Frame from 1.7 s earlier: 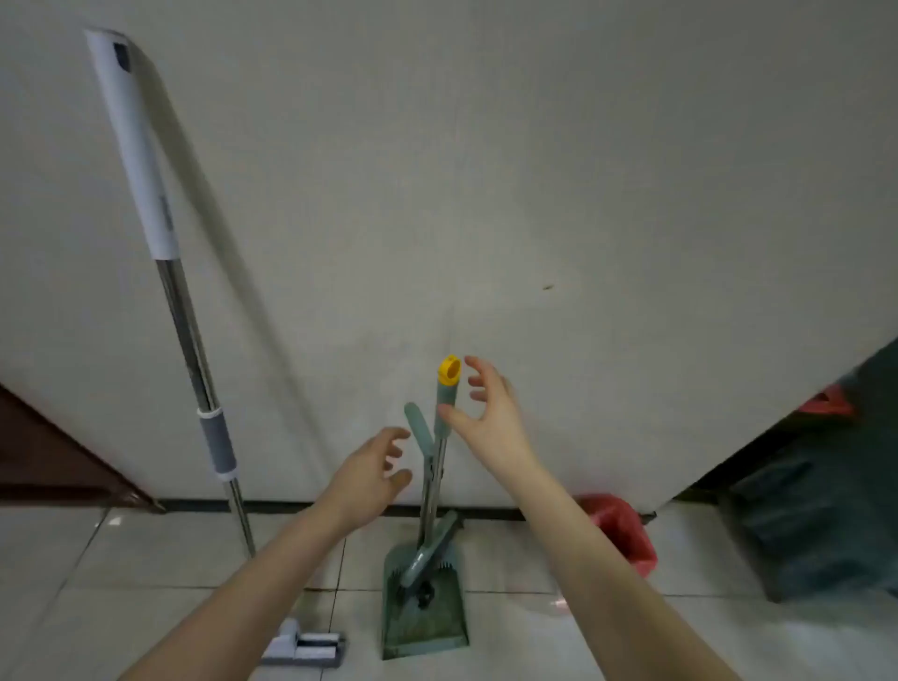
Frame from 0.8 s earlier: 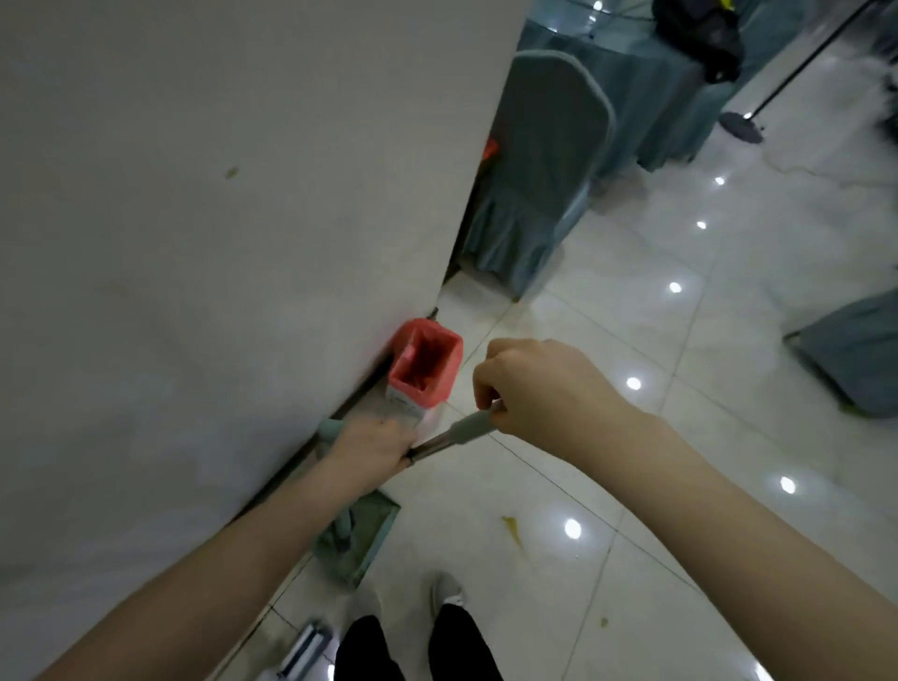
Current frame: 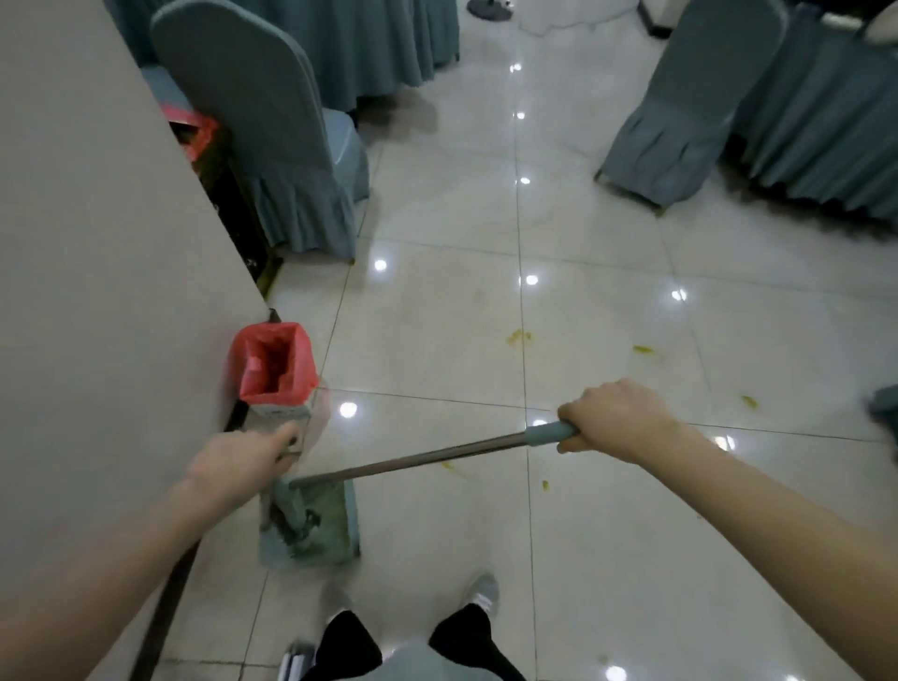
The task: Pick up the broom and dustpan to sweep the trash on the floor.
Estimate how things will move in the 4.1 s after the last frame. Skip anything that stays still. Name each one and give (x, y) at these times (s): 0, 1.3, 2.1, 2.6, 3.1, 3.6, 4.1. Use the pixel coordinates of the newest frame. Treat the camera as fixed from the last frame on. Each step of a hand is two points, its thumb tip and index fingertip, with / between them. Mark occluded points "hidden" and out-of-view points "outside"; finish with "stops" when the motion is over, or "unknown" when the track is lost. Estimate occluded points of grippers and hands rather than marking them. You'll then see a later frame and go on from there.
green broom with metal handle: (414, 461) (659, 606) outside (745, 499) (787, 469) (858, 644) outside
green long-handled dustpan: (312, 522) (548, 489) (577, 535) (654, 455) (736, 432) (773, 473) (736, 499)
left hand: (304, 450)/(297, 427) (587, 420)/(574, 401) (619, 439)/(620, 420) (678, 388)/(676, 372) (754, 370)/(751, 355) (822, 412)/(822, 397) (794, 434)/(796, 421)
right hand: (550, 440)/(571, 422) outside outside (862, 582)/(843, 579) outside/(896, 532) outside outside

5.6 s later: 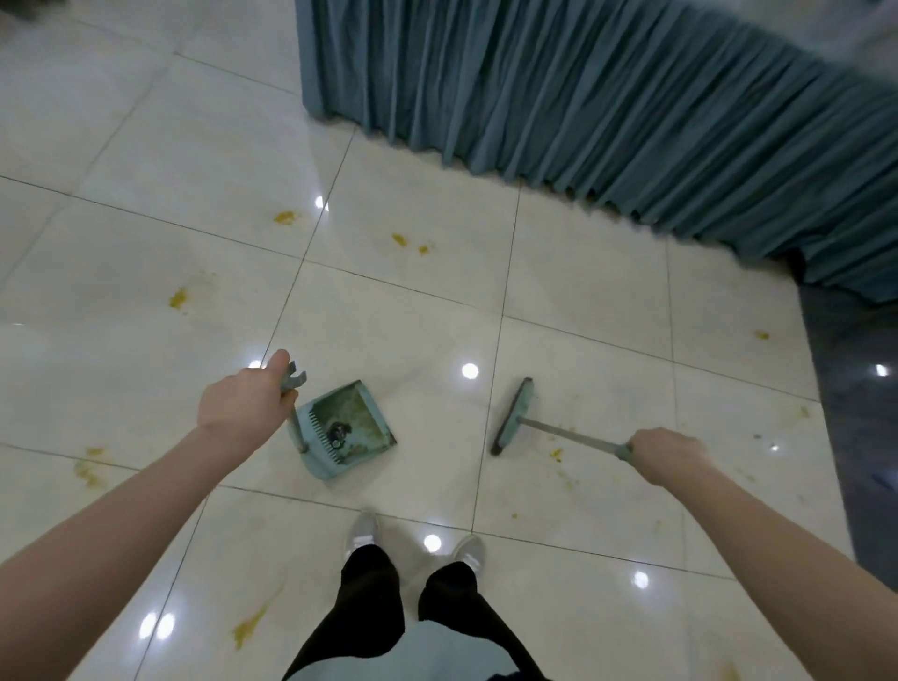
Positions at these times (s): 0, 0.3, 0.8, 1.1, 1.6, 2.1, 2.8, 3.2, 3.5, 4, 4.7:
green broom with metal handle: (564, 434) (496, 432) (610, 512) (733, 539) (737, 580) (679, 643) (895, 568) (825, 477) (744, 405) (829, 455) (836, 326)
green long-handled dustpan: (344, 428) (353, 448) (480, 509) (572, 558) (593, 636) (566, 654) (738, 542) (742, 477) (700, 414) (705, 356) (817, 305)
left hand: (287, 384)/(274, 370) (301, 398)/(290, 386) (435, 483)/(423, 473) (518, 522)/(506, 510) (538, 595)/(527, 580) (538, 612)/(529, 598) (701, 499)/(697, 493) (710, 426)/(704, 416) (688, 371)/(681, 359) (693, 318)/(687, 309) (803, 261)/(802, 252)
right hand: (629, 445)/(640, 458) (591, 464)/(585, 461) (721, 546)/(694, 534) (850, 577)/(820, 565) (853, 643)/(839, 629) (809, 667)/(781, 648) outside outside (843, 444)/(814, 438) outside outside/(880, 370)

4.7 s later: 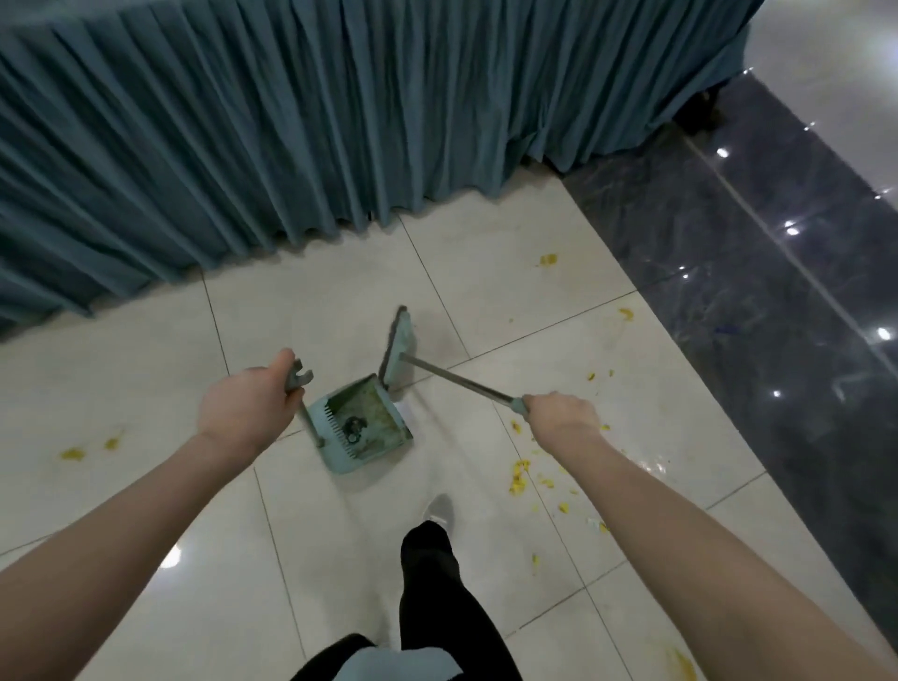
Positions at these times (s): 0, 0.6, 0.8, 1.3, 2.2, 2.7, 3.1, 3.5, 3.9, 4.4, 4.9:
green broom with metal handle: (452, 378) (584, 424) (589, 459) (537, 312) (642, 344) (587, 383) (673, 300) (807, 233) (845, 251) (812, 311) (689, 341)
green long-handled dustpan: (359, 424) (436, 339) (447, 317) (431, 252) (556, 207) (607, 187) (643, 154) (742, 153) (812, 181) (810, 199) (776, 202)
left hand: (297, 384)/(282, 376) (403, 282)/(394, 270) (420, 254)/(416, 238) (414, 193)/(410, 180) (564, 158)/(564, 148) (630, 141)/(635, 131) (670, 111)/(673, 96) (751, 113)/(756, 98) (800, 136)/(802, 125) (826, 160)/(837, 150) (811, 173)/(826, 167)
right hand: (541, 408)/(531, 402) (659, 494)/(650, 500) (662, 543)/(656, 554) (593, 370)/(586, 380) (685, 408)/(674, 414) (593, 427)/(585, 442) (677, 338)/(660, 358) (814, 269)/(795, 283) (848, 287)/(833, 292) (807, 341)/(791, 351) (667, 353)/(651, 361)

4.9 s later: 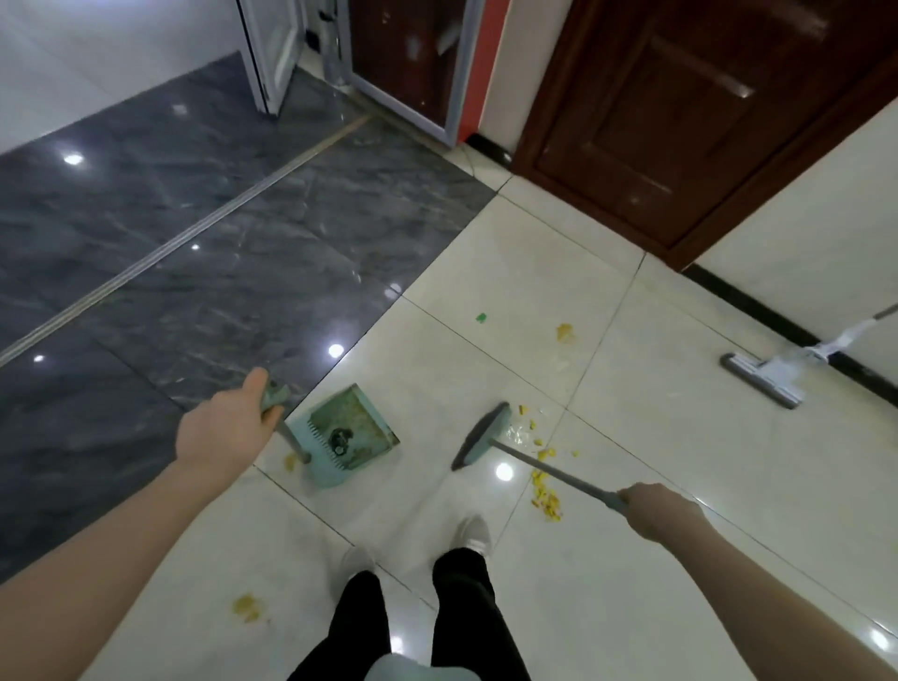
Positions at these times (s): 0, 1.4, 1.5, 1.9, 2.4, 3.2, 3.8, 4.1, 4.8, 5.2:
green broom with metal handle: (543, 466) (682, 523) (691, 516) (614, 365) (527, 292) (665, 504) (784, 529) (724, 547) (617, 582) (639, 584)
green long-handled dustpan: (342, 435) (533, 478) (544, 460) (508, 364) (465, 298) (549, 389) (593, 474) (583, 485) (554, 499) (546, 509)
left hand: (277, 404)/(256, 385) (473, 423)/(457, 408) (481, 402)/(468, 384) (467, 317)/(456, 300) (428, 280)/(417, 266) (524, 342)/(517, 329) (568, 418)/(563, 402) (545, 443)/(540, 427) (543, 461)/(538, 445) (532, 465)/(528, 447)
right hand: (623, 503)/(623, 510) (777, 567)/(762, 567) (782, 557)/(771, 561) (677, 401)/(678, 421) (575, 327)/(572, 335) (733, 575)/(737, 600) (897, 631)/(870, 611) (766, 629)/(754, 616) outside/(659, 662) outside

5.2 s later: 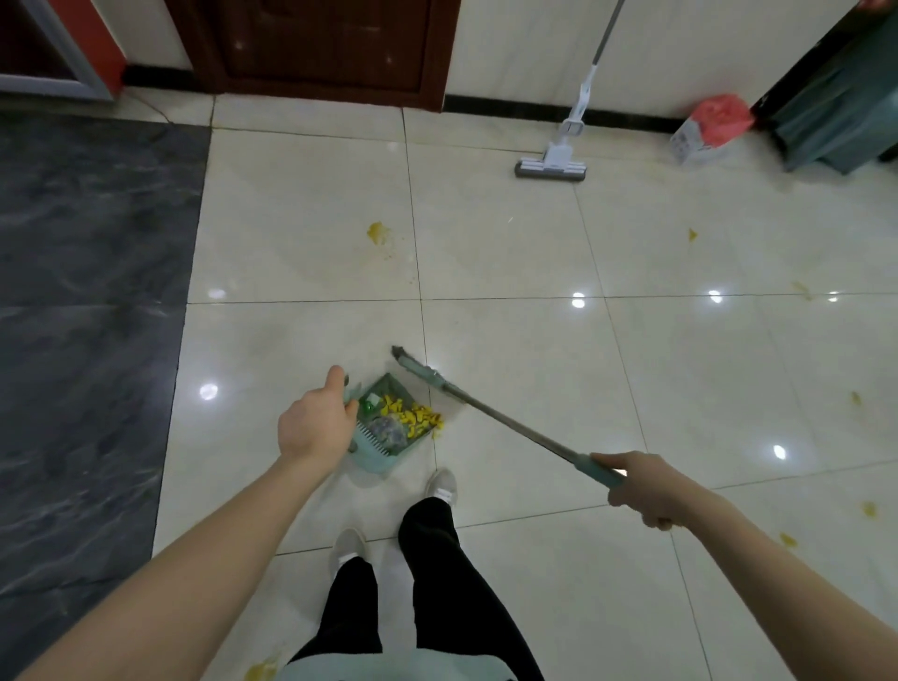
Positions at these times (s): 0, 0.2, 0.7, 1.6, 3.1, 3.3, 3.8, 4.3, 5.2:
green broom with metal handle: (502, 417) (513, 434) (467, 468) (456, 449) (366, 480) (378, 455) (354, 505) (375, 453) (401, 493)
green long-handled dustpan: (390, 423) (377, 441) (354, 471) (330, 492) (292, 515) (285, 517) (282, 527) (259, 531) (245, 542)
pile of yellow scraps: (410, 417) (410, 417) (368, 465) (330, 492) (278, 526) (270, 529) (269, 541) (244, 543) (221, 561)
clear plastic wrapper: (389, 433) (389, 433) (347, 488) (308, 516) (254, 525) (242, 526) (239, 537) (218, 541) (198, 563)
left hand: (352, 396)/(338, 383) (340, 416)/(327, 400) (321, 445)/(308, 428) (296, 478)/(282, 463) (249, 499)/(231, 484) (239, 511)/(220, 498) (236, 524)/(217, 512) (204, 536)/(183, 525) (180, 544)/(158, 537)
right hand: (626, 494)/(591, 455) (583, 507)/(567, 486) (513, 533)/(506, 529) (509, 506)/(502, 502) (462, 531)/(447, 506) (462, 514)/(451, 480) (439, 553)/(425, 527) (441, 494)/(426, 485) (524, 520)/(489, 488)

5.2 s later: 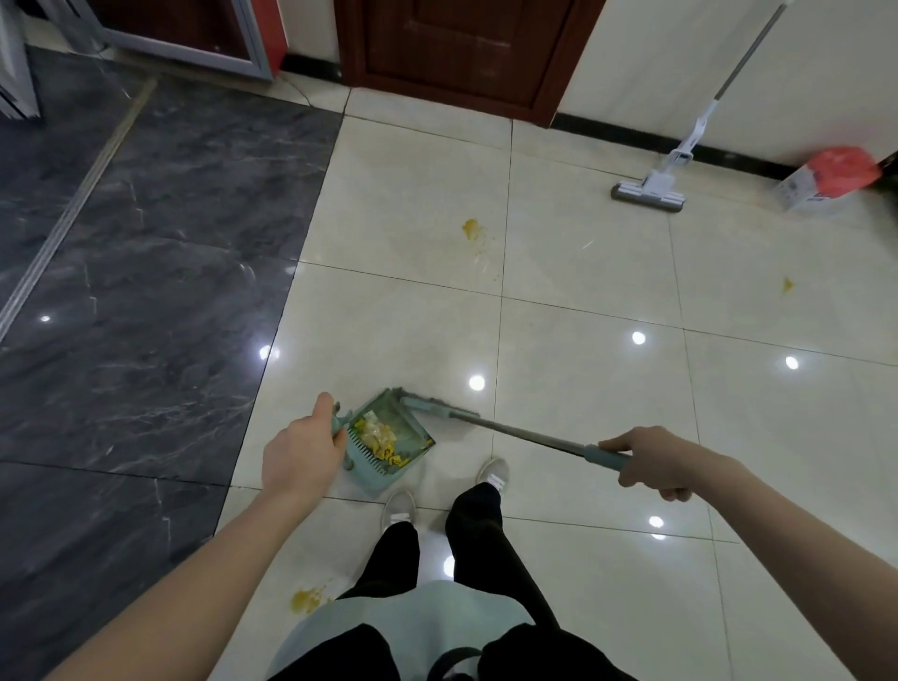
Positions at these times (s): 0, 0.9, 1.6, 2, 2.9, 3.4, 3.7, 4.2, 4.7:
green broom with metal handle: (515, 433) (478, 420) (461, 462) (527, 420) (809, 371) outside outside outside outside
green long-handled dustpan: (386, 438) (390, 449) (390, 446) (413, 443) (710, 286) (880, 203) outside outside outside
pile of yellow scraps: (379, 441) (388, 451) (389, 453) (408, 447) (707, 284) (877, 201) outside outside outside
left hand: (339, 425)/(325, 414) (349, 441)/(335, 426) (355, 442)/(341, 429) (372, 413)/(352, 418) (686, 247)/(675, 242) (857, 170)/(846, 168) outside outside outside
right hand: (634, 473)/(598, 445) (570, 482)/(553, 450) (541, 521)/(525, 502) (614, 491)/(601, 462) (870, 458)/(854, 443) outside outside outside outside

